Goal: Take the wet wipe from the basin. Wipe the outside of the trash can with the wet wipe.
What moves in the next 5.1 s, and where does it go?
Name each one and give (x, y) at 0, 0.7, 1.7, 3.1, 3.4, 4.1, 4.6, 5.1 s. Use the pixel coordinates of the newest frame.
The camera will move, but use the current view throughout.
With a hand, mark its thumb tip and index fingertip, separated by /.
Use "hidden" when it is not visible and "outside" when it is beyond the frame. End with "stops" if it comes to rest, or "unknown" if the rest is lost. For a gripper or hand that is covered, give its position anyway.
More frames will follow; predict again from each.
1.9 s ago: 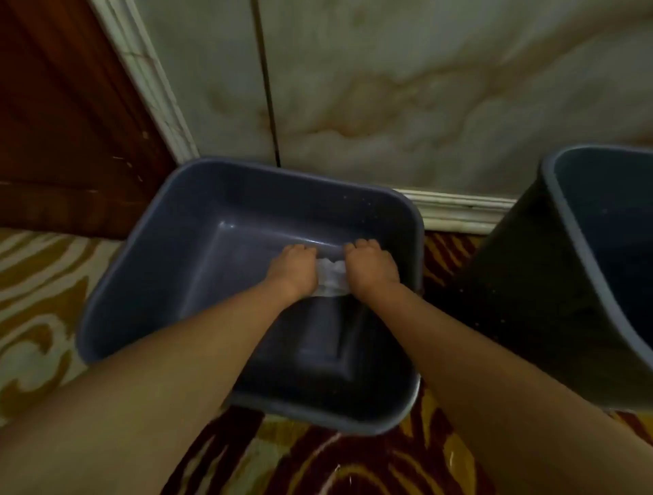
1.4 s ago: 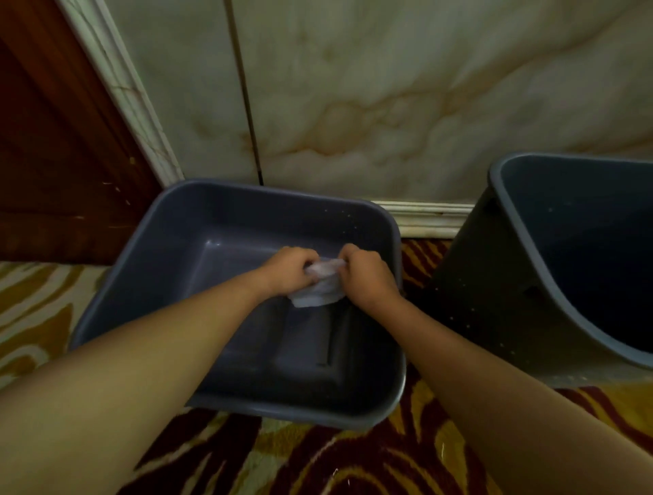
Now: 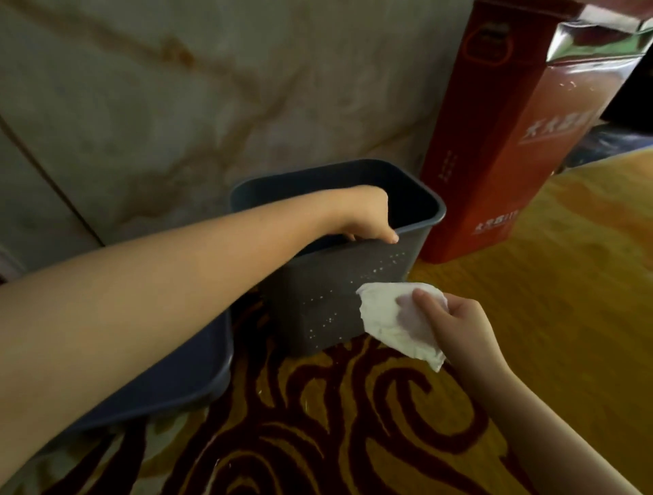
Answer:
white wet wipe: (400, 318) (456, 206) (426, 276) (401, 301) (327, 272) (419, 320) (408, 272) (354, 218)
gray plastic trash can: (335, 263) (324, 251) (334, 281) (338, 278) (342, 284) (353, 272) (353, 264) (350, 269)
left hand: (398, 235)/(385, 235) (340, 162)/(344, 170) (322, 196)/(331, 199) (336, 186)/(336, 191) (340, 185)/(337, 189) (286, 284)/(306, 277) (322, 219)/(340, 224) (304, 180)/(309, 194)
right hand: (415, 286)/(405, 314) (445, 214)/(426, 219) (407, 268)/(423, 248) (378, 302)/(392, 271) (296, 297)/(302, 250) (404, 325)/(407, 294) (397, 262)/(400, 237) (355, 206)/(350, 192)

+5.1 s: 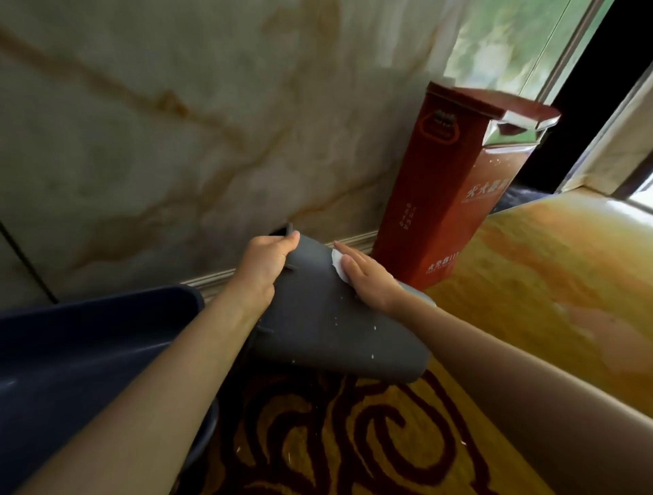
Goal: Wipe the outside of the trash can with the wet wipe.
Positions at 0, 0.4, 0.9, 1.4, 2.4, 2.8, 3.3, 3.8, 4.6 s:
white wet wipe: (341, 265) (359, 259) (389, 283) (396, 254) (430, 328) (356, 276) (406, 297) (357, 257) (382, 272)
gray plastic trash can: (332, 311) (331, 307) (360, 323) (361, 318) (351, 301) (351, 304) (350, 291) (348, 288) (338, 315)
left hand: (301, 232)/(308, 246) (326, 226)/(326, 231) (365, 219)/(355, 231) (352, 246)/(371, 243) (353, 222)/(351, 217) (342, 217)/(338, 212) (350, 272)/(359, 269) (347, 230)/(361, 248) (322, 217)/(329, 229)
right hand: (343, 255)/(336, 240) (356, 243)/(345, 243) (395, 260)/(383, 252) (403, 258)/(399, 287) (417, 327)/(423, 308) (334, 297)/(340, 260) (404, 298)/(405, 278) (331, 272)/(343, 238) (365, 282)/(370, 255)

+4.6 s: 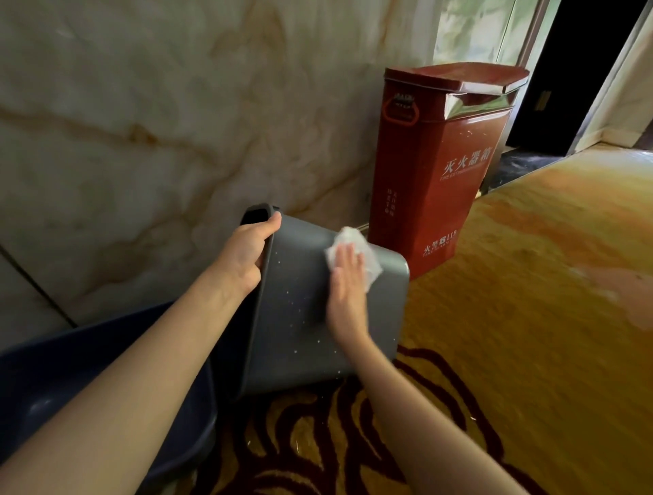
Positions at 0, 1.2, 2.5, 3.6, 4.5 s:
white wet wipe: (354, 258) (402, 306) (408, 309) (408, 292) (386, 311)
gray plastic trash can: (311, 304) (322, 296) (336, 272) (316, 306) (331, 294)
left hand: (284, 214)/(291, 225) (315, 242)/(324, 226) (341, 306)/(342, 262) (282, 221)/(295, 241) (306, 202)/(308, 220)
right hand: (338, 270)/(342, 244) (395, 300)/(401, 291) (402, 302)/(405, 295) (391, 296)/(397, 277) (366, 338)/(370, 307)

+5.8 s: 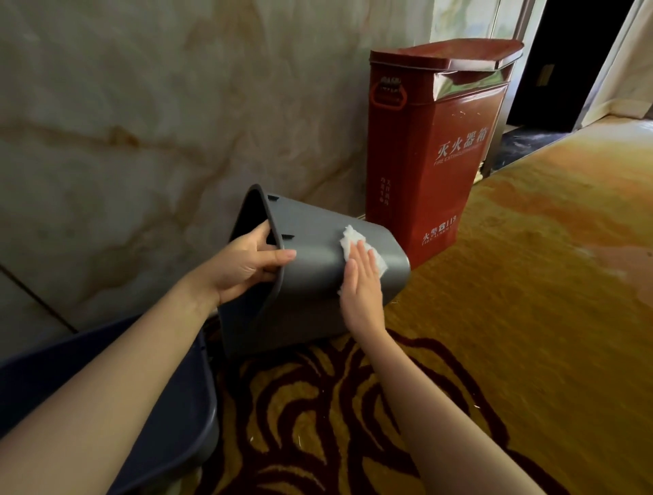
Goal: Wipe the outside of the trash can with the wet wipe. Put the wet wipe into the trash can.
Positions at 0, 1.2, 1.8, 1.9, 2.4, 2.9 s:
white wet wipe: (362, 255) (347, 251) (354, 305) (352, 306) (384, 268) (341, 208)
gray plastic trash can: (306, 274) (302, 273) (290, 256) (288, 256) (284, 273) (271, 301)
left hand: (296, 257)/(297, 216) (314, 235)/(315, 219) (279, 244)/(262, 213) (285, 256)/(272, 216) (291, 262)/(305, 239) (298, 290)/(299, 277)
right hand: (351, 258)/(354, 239) (343, 261)/(348, 239) (350, 308)/(356, 291) (347, 308)/(353, 296) (378, 248)/(375, 257) (335, 188)/(334, 192)

